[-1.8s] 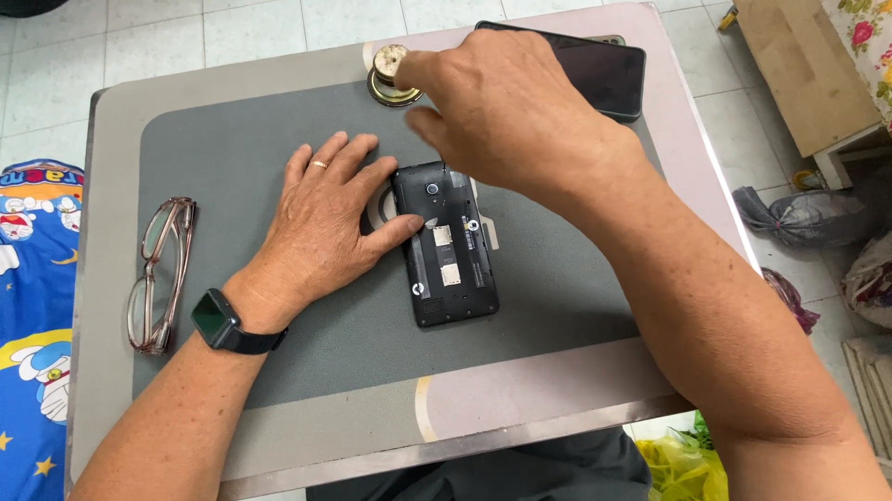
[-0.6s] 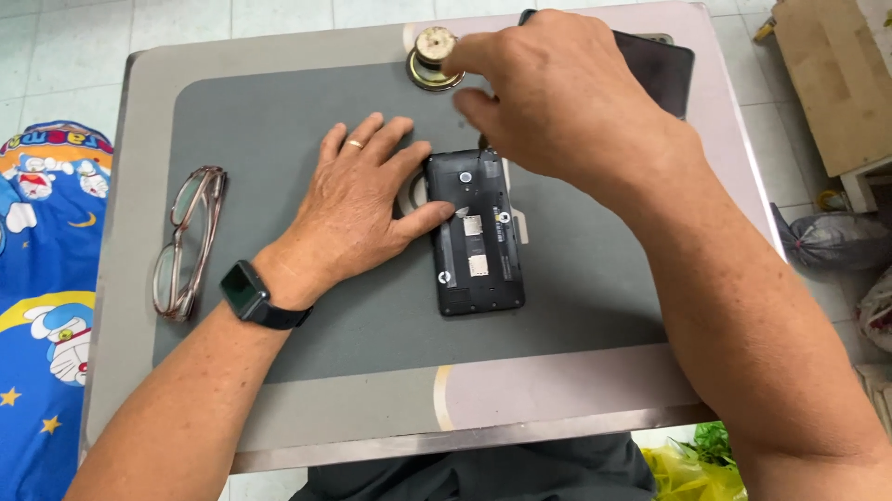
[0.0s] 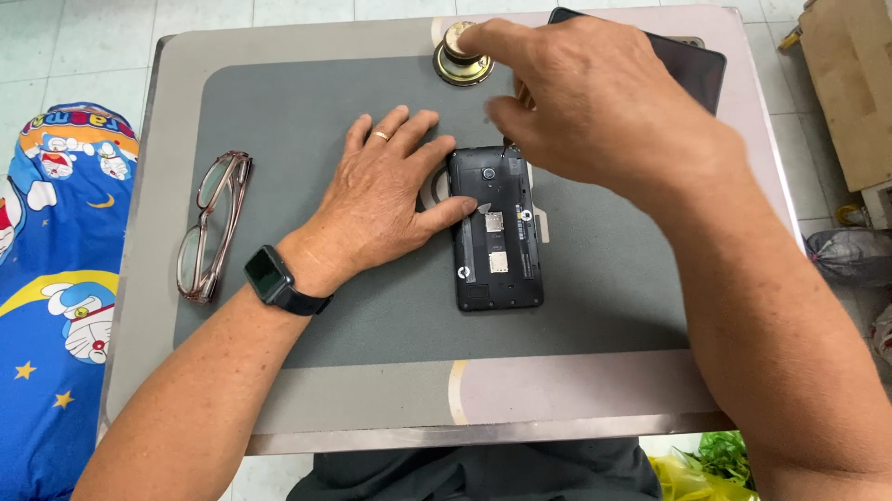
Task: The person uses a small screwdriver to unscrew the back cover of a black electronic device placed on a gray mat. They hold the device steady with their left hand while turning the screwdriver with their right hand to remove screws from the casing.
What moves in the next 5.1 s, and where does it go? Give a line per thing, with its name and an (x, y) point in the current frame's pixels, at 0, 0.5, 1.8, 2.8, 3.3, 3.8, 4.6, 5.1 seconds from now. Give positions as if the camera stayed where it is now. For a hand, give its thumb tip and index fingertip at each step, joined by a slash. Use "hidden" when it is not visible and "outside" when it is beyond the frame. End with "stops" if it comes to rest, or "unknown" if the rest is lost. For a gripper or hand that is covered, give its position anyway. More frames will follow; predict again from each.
small screwdriver: (517, 111) (516, 114) (523, 129) (509, 135) (518, 109) (529, 102) (522, 112) (523, 115)
left hand: (469, 206)/(451, 149) (471, 206)/(451, 150) (468, 207)/(450, 149) (469, 208)/(450, 151) (469, 208)/(451, 150) (470, 212)/(449, 129) (484, 235)/(447, 130) (481, 242)/(446, 136)
right hand: (509, 97)/(474, 43) (542, 108)/(445, 62) (533, 105)/(559, 118) (496, 86)/(485, 72) (537, 101)/(456, 52) (483, 130)/(492, 16) (543, 101)/(468, 80) (541, 109)/(470, 74)

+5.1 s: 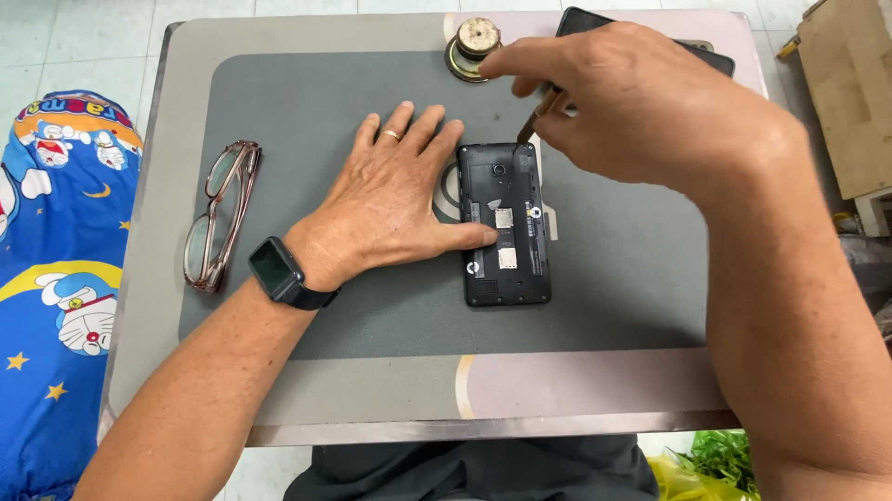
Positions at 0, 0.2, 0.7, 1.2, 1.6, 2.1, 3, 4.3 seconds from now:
small screwdriver: (539, 111) (534, 110) (532, 117) (534, 102) (535, 109) (531, 114) (483, 121) hidden
left hand: (491, 238)/(458, 131) (489, 239)/(468, 136) (489, 241)/(457, 140) (489, 240)/(459, 143) (487, 242)/(460, 145) (488, 240)/(460, 144) (492, 238)/(459, 150) (479, 234)/(451, 138)
right hand: (559, 105)/(488, 69) (518, 100)/(495, 52) (537, 88)/(498, 52) (528, 102)/(482, 36) (547, 100)/(483, 84) (520, 94)/(495, 51) (481, 94)/(452, 64) (481, 82)/(412, 63)

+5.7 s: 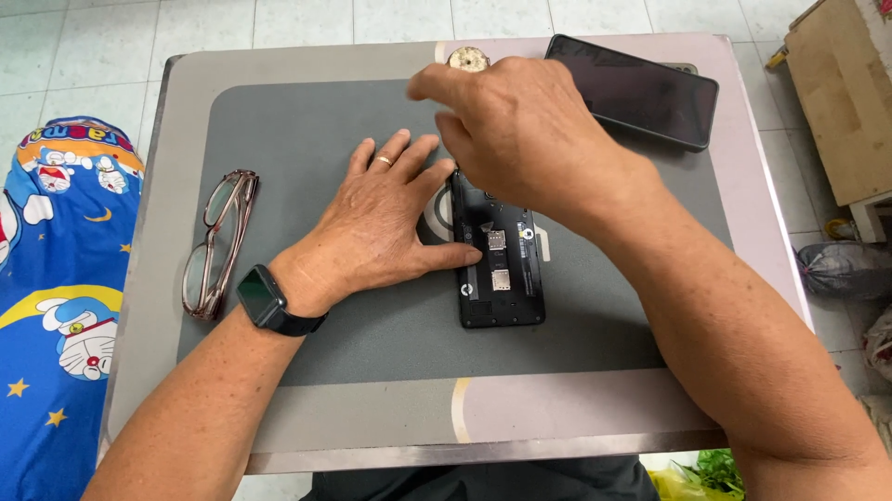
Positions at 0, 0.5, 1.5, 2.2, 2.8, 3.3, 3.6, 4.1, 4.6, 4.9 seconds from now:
small screwdriver: hidden hidden (458, 161) (464, 161) (473, 138) (473, 135) (471, 143) (467, 156) (469, 141) (470, 131)
left hand: (476, 256)/(449, 175) (476, 252)/(452, 160) (478, 254)/(454, 171) (478, 254)/(457, 153) (481, 250)/(462, 162) stops
right hand: (462, 112)/(425, 89) (466, 144)/(388, 89) (472, 113)/(430, 89) (481, 130)/(417, 107) (480, 123)/(430, 92) (482, 119)/(418, 84) (445, 113)/(435, 97) (457, 101)/(434, 73) (454, 108)/(434, 90) (459, 119)/(427, 73)

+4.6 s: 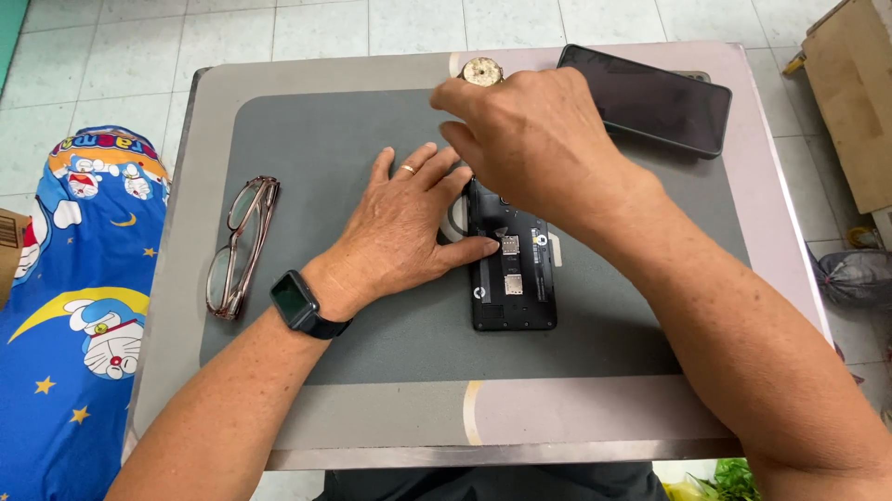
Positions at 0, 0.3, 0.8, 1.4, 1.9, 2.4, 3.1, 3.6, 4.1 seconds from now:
left hand: (493, 246)/(468, 171) (491, 247)/(467, 174) (491, 245)/(474, 169) (502, 260)/(480, 150) (489, 265)/(461, 179) (489, 271)/(452, 195) (486, 280)/(451, 184) (483, 280)/(455, 190) (483, 283)/(456, 190)
right hand: (464, 117)/(445, 100) (470, 128)/(439, 85) (462, 123)/(440, 99) (497, 139)/(447, 75) (483, 120)/(445, 99) (474, 119)/(455, 98) (494, 118)/(449, 82) (491, 130)/(433, 97) (474, 120)/(444, 103)

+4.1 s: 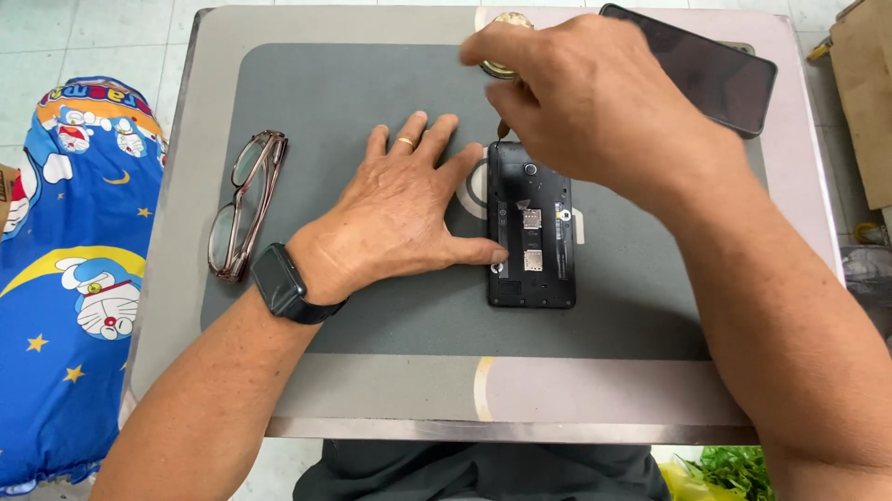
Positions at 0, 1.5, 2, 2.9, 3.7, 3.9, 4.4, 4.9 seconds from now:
right hand: (508, 76)/(476, 56) (525, 90)/(459, 44) (500, 69)/(486, 55) (503, 79)/(480, 51) (501, 73)/(479, 54) (527, 85)/(474, 45) (510, 77)/(487, 46) (531, 85)/(472, 46)

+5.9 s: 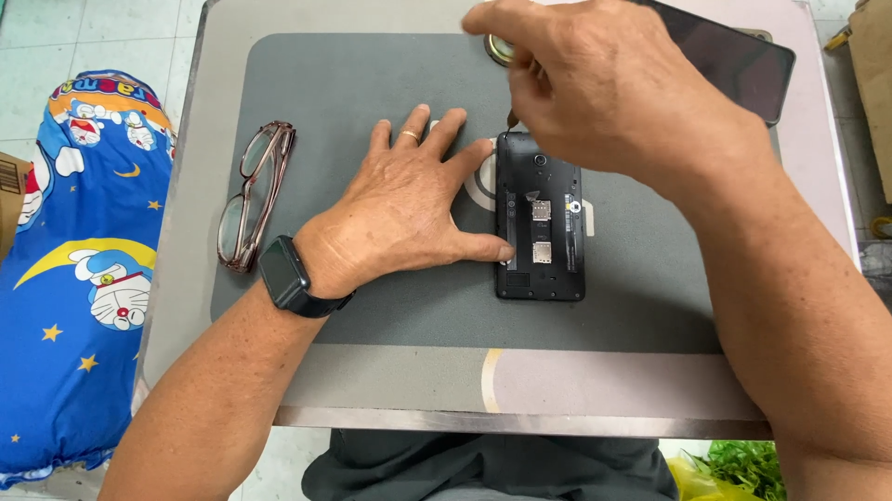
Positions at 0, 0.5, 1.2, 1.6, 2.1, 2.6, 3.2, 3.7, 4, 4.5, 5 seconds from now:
small screwdriver: (516, 111) (517, 109) (518, 112) (516, 111) (519, 82) (526, 105) (519, 111) (518, 110) (515, 116) (528, 85) (514, 117)
right hand: (539, 69)/(481, 36) (528, 76)/(461, 51) (515, 75)/(486, 38) (517, 71)/(484, 42) (512, 84)/(454, 54) (536, 68)/(502, 44) (523, 67)/(492, 39) (531, 71)/(483, 40) (533, 69)/(487, 43) (549, 72)/(488, 37) (532, 68)/(485, 41)

